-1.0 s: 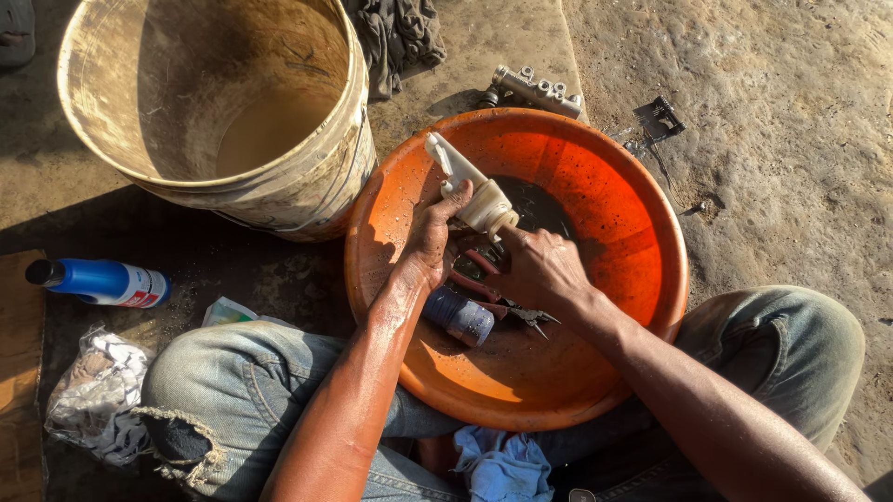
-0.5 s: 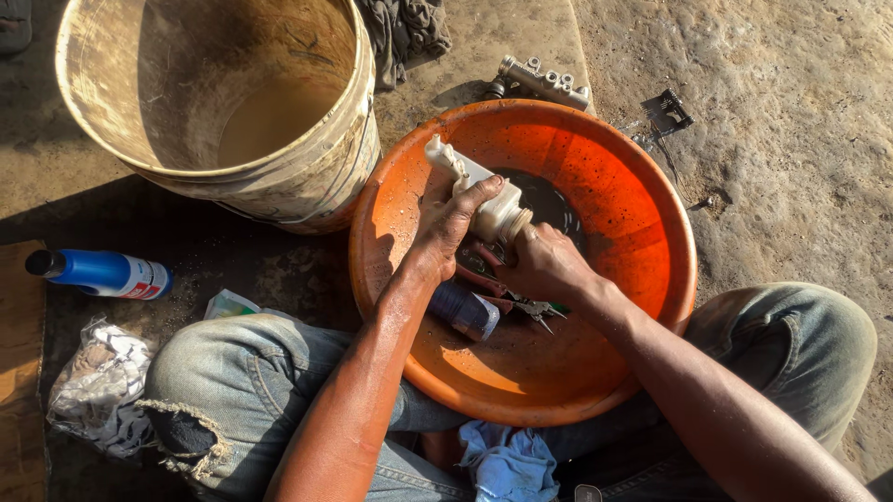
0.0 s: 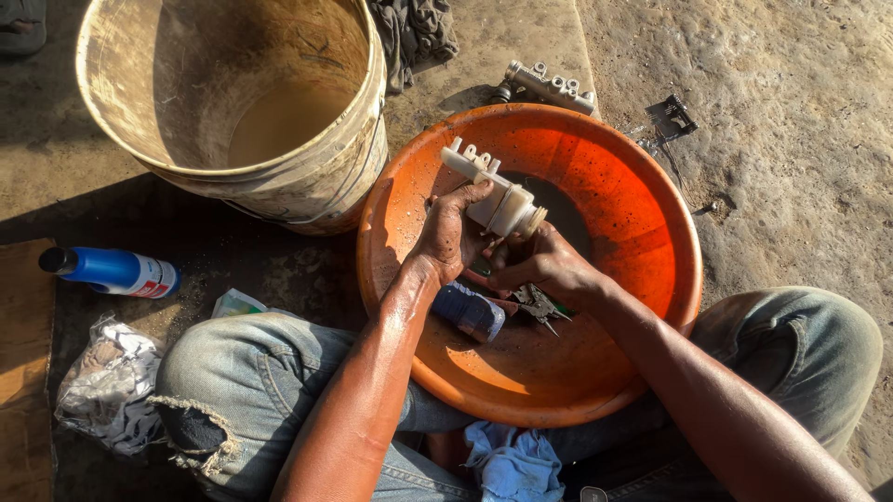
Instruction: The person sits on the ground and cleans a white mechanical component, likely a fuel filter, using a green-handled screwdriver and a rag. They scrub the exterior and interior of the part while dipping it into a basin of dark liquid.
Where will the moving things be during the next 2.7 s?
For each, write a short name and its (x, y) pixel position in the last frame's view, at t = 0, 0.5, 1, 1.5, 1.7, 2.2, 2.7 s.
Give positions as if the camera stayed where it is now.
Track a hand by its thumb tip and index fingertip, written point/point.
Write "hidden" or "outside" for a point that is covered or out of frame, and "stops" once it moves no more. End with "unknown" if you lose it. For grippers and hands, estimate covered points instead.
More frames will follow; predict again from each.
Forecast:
white plastic mechanical component: (498, 199) (503, 187) (504, 194) (491, 210) (491, 216) (497, 204) (495, 218)
left hand: (482, 184)/(496, 187) (472, 171)/(497, 157) (474, 174)/(496, 152) (479, 180)/(509, 183) (487, 186)/(511, 184) (483, 176)/(505, 178) (474, 182)/(502, 182)
right hand: (498, 282)/(493, 255) (523, 272)/(501, 236) (525, 260)/(505, 241) (507, 241)/(499, 238) (506, 265)/(497, 247) (524, 232)/(508, 242) (497, 270)/(492, 264)

